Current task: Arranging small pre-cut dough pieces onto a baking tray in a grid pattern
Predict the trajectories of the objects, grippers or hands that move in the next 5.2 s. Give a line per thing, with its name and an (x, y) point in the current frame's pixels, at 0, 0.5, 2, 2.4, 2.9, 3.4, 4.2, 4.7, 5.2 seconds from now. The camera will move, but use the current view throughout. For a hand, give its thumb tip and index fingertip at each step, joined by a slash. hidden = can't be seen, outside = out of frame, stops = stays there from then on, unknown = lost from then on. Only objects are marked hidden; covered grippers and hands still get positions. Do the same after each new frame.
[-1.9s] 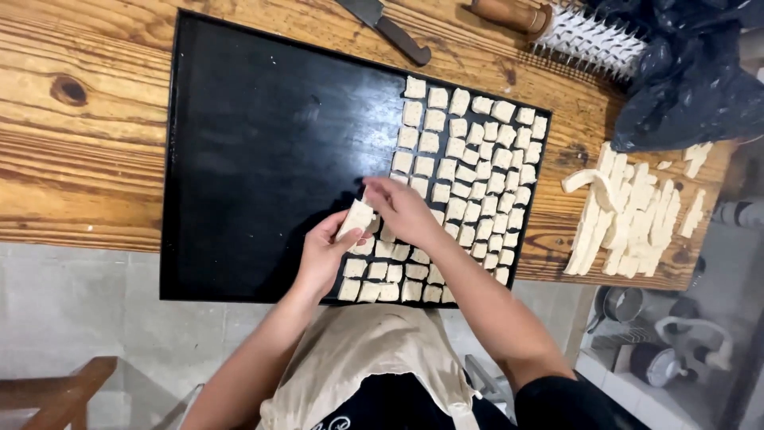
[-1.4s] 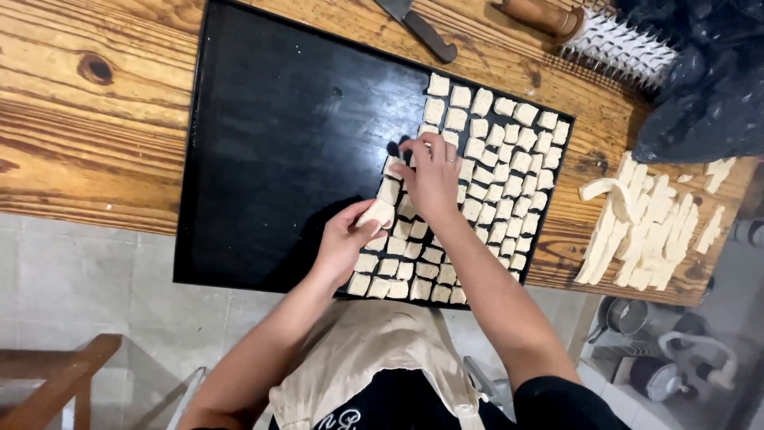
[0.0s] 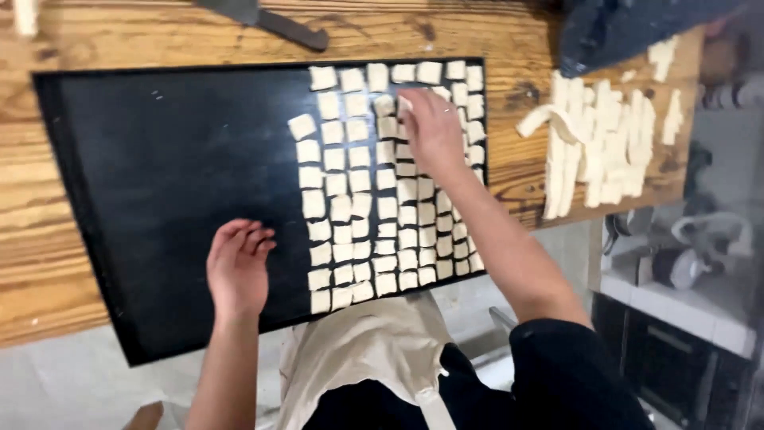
curved dough strip: (554, 115) (548, 129) (284, 233) (269, 250) (262, 275) (258, 241) (277, 281) (258, 329) (266, 343)
square dough piece: hidden hidden (316, 196) (340, 166) (300, 109) stops
square dough piece: hidden hidden hidden (297, 242) (288, 259) (284, 208) (275, 125) (285, 283) hidden
left hand: (244, 233)/(246, 222) (418, 214)/(420, 201) (321, 233)/(294, 207) (292, 247)/(271, 223) (276, 265)/(265, 247) (253, 226)/(257, 206) (282, 279)/(276, 253) (271, 334)/(265, 299) (279, 341)/(272, 320)
right hand: (406, 112)/(401, 93) (539, 142)/(542, 120) (321, 213)/(321, 194) (343, 169)/(344, 162) (302, 111)/(303, 102) (276, 211)/(274, 195) (271, 136)/(273, 125) (281, 287)/(276, 274) (280, 326)/(271, 310)

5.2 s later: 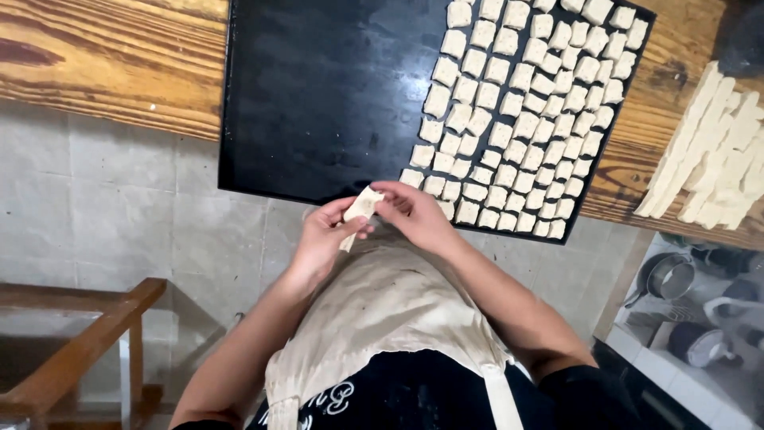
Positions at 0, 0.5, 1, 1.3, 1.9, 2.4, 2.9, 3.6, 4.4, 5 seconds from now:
curved dough strip: (357, 215) (363, 221) (371, 218) (382, 199) hidden hidden hidden hidden hidden hidden
long dough strip: (680, 137) (680, 137) (680, 137) (680, 137) (680, 137) (680, 137) (680, 137) (733, 114) outside outside
left hand: (366, 220)/(362, 201) (369, 221)/(371, 197) (373, 192)/(382, 180) (363, 150)/(380, 144) (390, 154)/(388, 143) (406, 137)/(411, 124) (487, 148)/(491, 144) (710, 142)/(715, 106) outside outside
right hand: (382, 199)/(379, 180) (391, 176)/(395, 159) (392, 158)/(393, 137) (381, 192)/(381, 180) (398, 140)/(401, 116) (513, 116)/(523, 89) (738, 77)/(748, 55) (754, 100)/outside outside outside

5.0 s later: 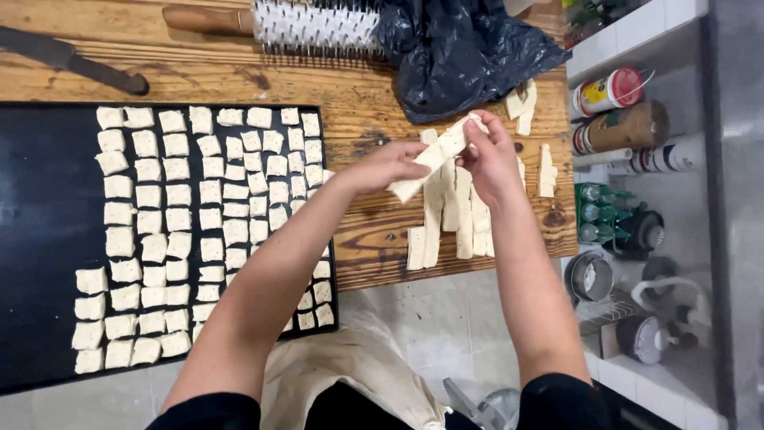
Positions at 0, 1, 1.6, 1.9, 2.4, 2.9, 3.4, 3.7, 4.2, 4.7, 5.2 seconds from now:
long dough strip: (437, 155) (117, 319) (39, 314) (41, 314) (42, 296) (25, 265) (50, 228) (54, 148) stops
small dough piece: (330, 177) (330, 177) (330, 177) (330, 177) (330, 177) (330, 177) (330, 177) (330, 177) (330, 177) (334, 193) outside
square dough piece: hidden (157, 248) (65, 255) (65, 255) (65, 255) hidden hidden hidden hidden hidden hidden
left hand: (433, 178)/(443, 148) (90, 339)/(102, 301) (5, 322)/(18, 304) (16, 305)/(31, 288) (21, 288)/(35, 270) (7, 275)/(15, 251) (30, 231)/(19, 225) outside outside outside outside/(24, 302)
right hand: (468, 125)/(471, 118) (146, 248)/(148, 230) (5, 262)/(13, 249) (36, 236)/(52, 223) outside/(11, 230) outside (4, 178)/(7, 165) (24, 149)/(30, 141) (220, 157)/(236, 139) (310, 198)/(322, 188) (3, 331)/outside

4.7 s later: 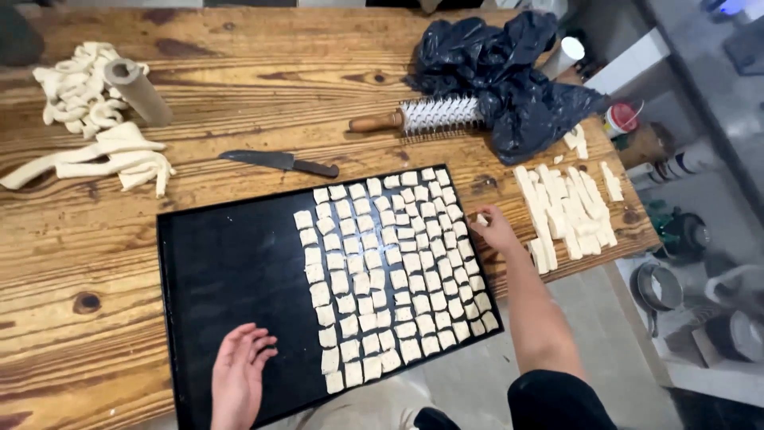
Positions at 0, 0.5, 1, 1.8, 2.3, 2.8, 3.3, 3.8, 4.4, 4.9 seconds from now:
small dough piece: (481, 220) (333, 327) (299, 324) (286, 341) (304, 325) (310, 302) (339, 199) (303, 200) stops
left hand: (247, 339)/(252, 327) (304, 307)/(333, 318) (298, 339)/(291, 330) (285, 340)/(285, 332) (303, 327)/(293, 324) (274, 334)/(269, 323) (223, 396)/(223, 385) (231, 402)/(231, 392) (344, 295)/(353, 298) (482, 300)/(477, 292)
right hand: (471, 224)/(477, 215) (362, 321)/(309, 317) (297, 329)/(297, 318) (313, 294)/(312, 292) (316, 325)/(318, 319) (308, 302)/(305, 298) (335, 199)/(340, 195) (297, 201)/(308, 193) (459, 270)/(465, 246) (570, 252)/(574, 227)

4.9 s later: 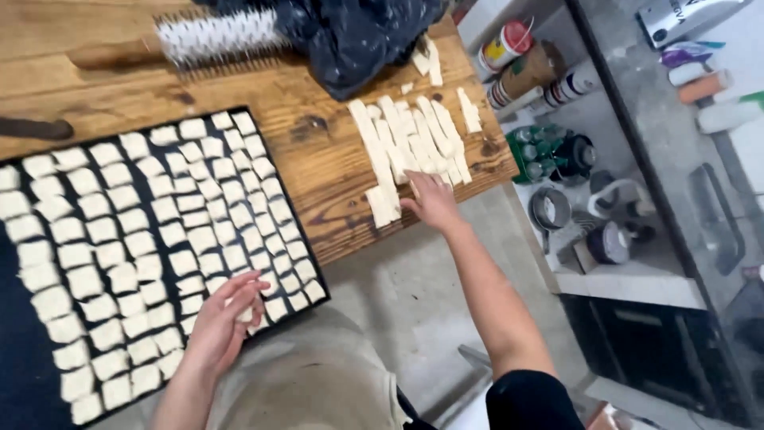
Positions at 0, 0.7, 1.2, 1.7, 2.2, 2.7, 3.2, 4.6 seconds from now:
short rectangular dough strip: (378, 207) (381, 213) (363, 210) (215, 330) outside outside outside outside
square dough piece: hidden hidden hidden (248, 272) (28, 422) outside outside hidden
left hand: (254, 286)/(260, 274) (336, 280)/(337, 265) (346, 236)/(339, 217) (210, 343)/(205, 324) outside outside outside outside/(10, 429)
right hand: (400, 202)/(404, 172) (382, 223)/(377, 203) (363, 217)/(363, 200) (248, 281)/(240, 265) (26, 423)/(26, 406) outside outside outside

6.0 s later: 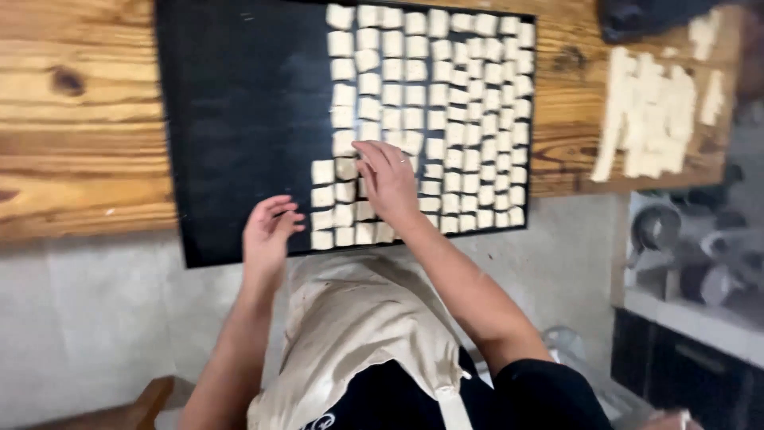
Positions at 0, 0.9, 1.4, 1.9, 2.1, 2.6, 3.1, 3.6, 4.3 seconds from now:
long dough strip: (614, 102) (614, 102) (619, 76) (623, 76) (638, 80) (662, 60) (481, 162) (274, 213) (288, 200)
short flat dough strip: hidden (563, 151) (552, 158) (547, 96) stops
square dough piece: hidden hidden hidden hidden hidden hidden hidden (326, 127) (300, 139)
left hand: (291, 215)/(288, 199) (579, 133)/(566, 139) (580, 135)/(567, 127) (591, 133)/(609, 88) (636, 107)/(651, 80) (729, 46)/(728, 49) (528, 164)/(528, 141) (270, 200)/(265, 177) (288, 188)/(291, 174)
right hand: (360, 162)/(355, 144) (578, 136)/(570, 144) (599, 132)/(604, 103) (620, 112)/(624, 101) (659, 89)/(663, 78) outside (521, 98)/(517, 99) (332, 125)/(330, 111) (290, 153)/(290, 145)

